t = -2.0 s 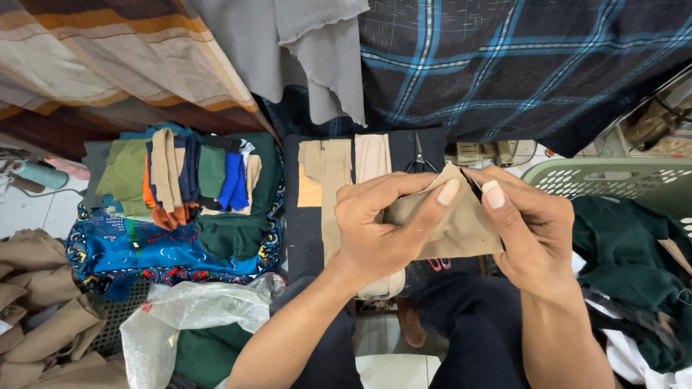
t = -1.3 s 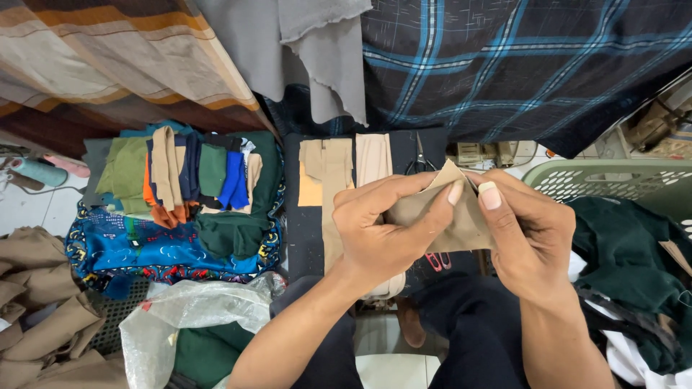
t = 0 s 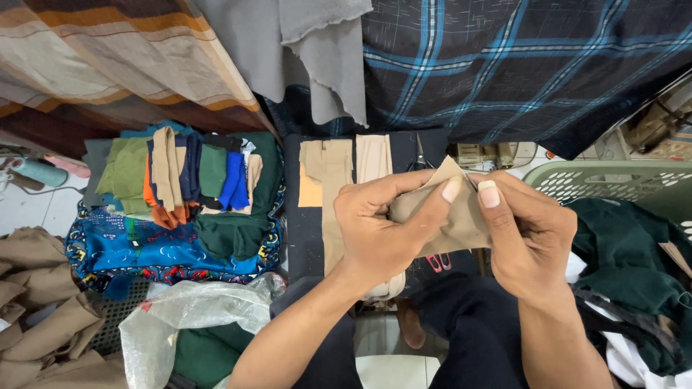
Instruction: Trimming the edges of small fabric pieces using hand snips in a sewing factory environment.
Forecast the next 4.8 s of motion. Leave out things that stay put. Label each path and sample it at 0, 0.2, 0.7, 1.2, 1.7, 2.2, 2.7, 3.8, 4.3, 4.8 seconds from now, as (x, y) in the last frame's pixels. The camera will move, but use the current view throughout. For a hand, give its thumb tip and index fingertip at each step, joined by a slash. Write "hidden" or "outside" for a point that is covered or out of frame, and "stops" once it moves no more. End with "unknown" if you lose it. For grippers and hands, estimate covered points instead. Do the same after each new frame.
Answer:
left hand: (449, 187)/(441, 176) (446, 185)/(443, 176) (446, 187)/(442, 177) (449, 186)/(448, 179) (450, 189)/(447, 183) (451, 188)/(448, 178) (456, 189)/(453, 179) (458, 191)/(457, 182) stops
right hand: (487, 187)/(489, 226) (487, 187)/(473, 214) (486, 186)/(476, 216) (485, 188)/(468, 210) (486, 187)/(470, 210) (487, 188)/(469, 210) (489, 186)/(468, 211) (489, 184)/(491, 233) (490, 184)/(492, 233) (489, 183)/(495, 237)

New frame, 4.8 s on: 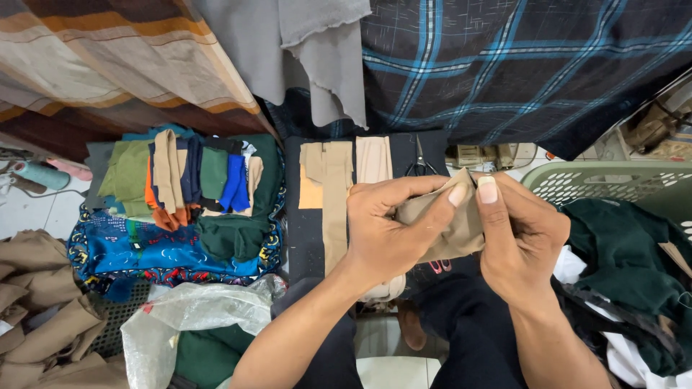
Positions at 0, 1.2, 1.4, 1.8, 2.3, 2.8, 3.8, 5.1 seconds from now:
tan fabric piece: (449, 217) (412, 178) (410, 174) (434, 183) (465, 166) (427, 162) (409, 140) (402, 127)
black thread snips: (477, 186) (509, 183) (521, 175) (544, 152) (574, 142) (551, 141) (490, 165) (485, 164)
left hand: (457, 192)/(456, 186) (375, 136)/(376, 137) (371, 130)/(374, 134) (421, 150)/(420, 143) (446, 179)/(453, 160) (403, 129)/(416, 114) (374, 117)/(368, 98) (431, 150)/(411, 118)
right hand: (485, 184)/(492, 237) (457, 187)/(471, 176) (470, 170)/(484, 162) (503, 139)/(508, 135) (536, 122)/(537, 124) (508, 123)/(510, 128) (457, 163)/(464, 173) (444, 157)/(451, 166)

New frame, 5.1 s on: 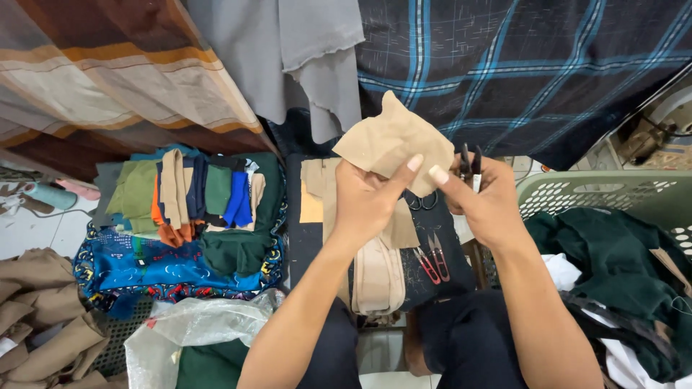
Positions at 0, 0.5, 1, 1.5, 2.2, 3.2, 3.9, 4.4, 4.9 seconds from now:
tan fabric piece: (394, 140) (396, 145) (415, 171) (385, 173) (367, 183) (379, 195) stops
black thread snips: (471, 173) (472, 181) (479, 191) (486, 179) (476, 203) (454, 215) stops
left hand: (420, 161)/(401, 132) (426, 168)/(400, 136) (440, 187)/(440, 168) (428, 173)/(416, 151) (423, 189)/(403, 162) (435, 206)/(428, 189) (435, 208)/(436, 191) stops
right hand: (434, 168)/(440, 176) (426, 182)/(435, 166) (446, 203)/(457, 216) (444, 177)/(446, 174) (498, 182)/(458, 157) (458, 220)/(458, 197) stops

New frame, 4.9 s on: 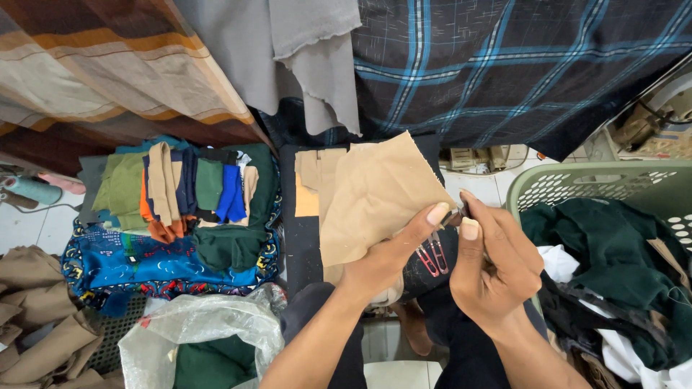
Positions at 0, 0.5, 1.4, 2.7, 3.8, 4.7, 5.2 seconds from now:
left hand: (437, 209)/(439, 195) (439, 211)/(436, 191) (440, 213)/(442, 198) (442, 213)/(437, 199) (425, 220)/(436, 197) (439, 228)/(443, 206) (436, 226)/(442, 206)

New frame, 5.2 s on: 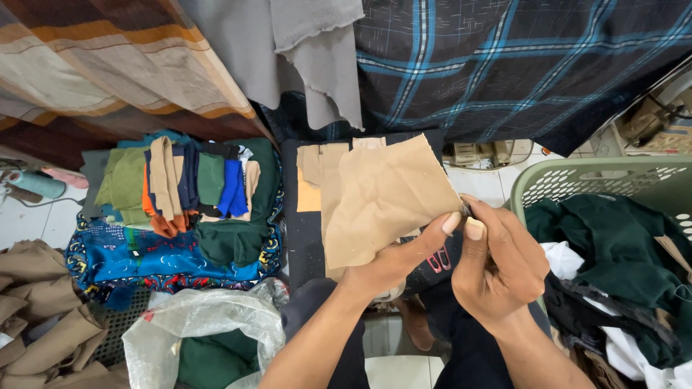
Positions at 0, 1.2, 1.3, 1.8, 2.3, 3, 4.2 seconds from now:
left hand: (440, 223)/(447, 203) (436, 224)/(453, 213) (440, 227)/(451, 214) (454, 223)/(445, 210) (445, 224)/(442, 200) (454, 224)/(445, 213) (455, 225)/(458, 206)

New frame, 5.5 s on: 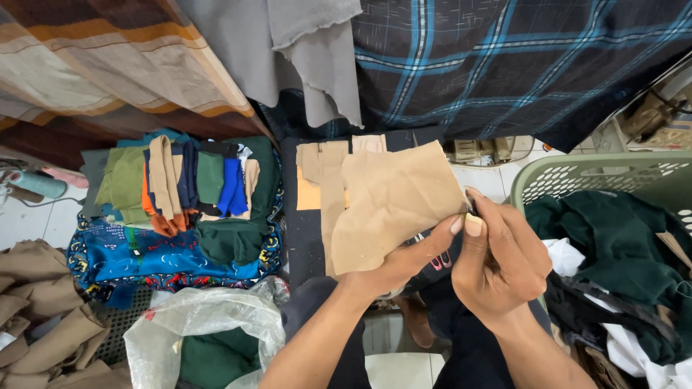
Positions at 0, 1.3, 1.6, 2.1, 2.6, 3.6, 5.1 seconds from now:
tan fabric piece: (393, 201) (396, 203) (397, 204) (398, 205) (395, 206) (399, 208) (401, 178)
black thread snips: (472, 209) (475, 208) (476, 207) (478, 207) (476, 206) (478, 206) (495, 220)
left hand: (456, 226)/(453, 200) (457, 228)/(447, 197) (460, 227)/(450, 203) (461, 229)/(454, 196) (454, 222)/(438, 194) (442, 230)/(456, 220) (302, 193)/(385, 142)
right hand: (476, 217)/(475, 196) (478, 218)/(477, 196) (481, 220)/(477, 196) (484, 218)/(480, 199) (480, 220)/(478, 193) (482, 218)/(479, 195) (478, 195)/(472, 199)

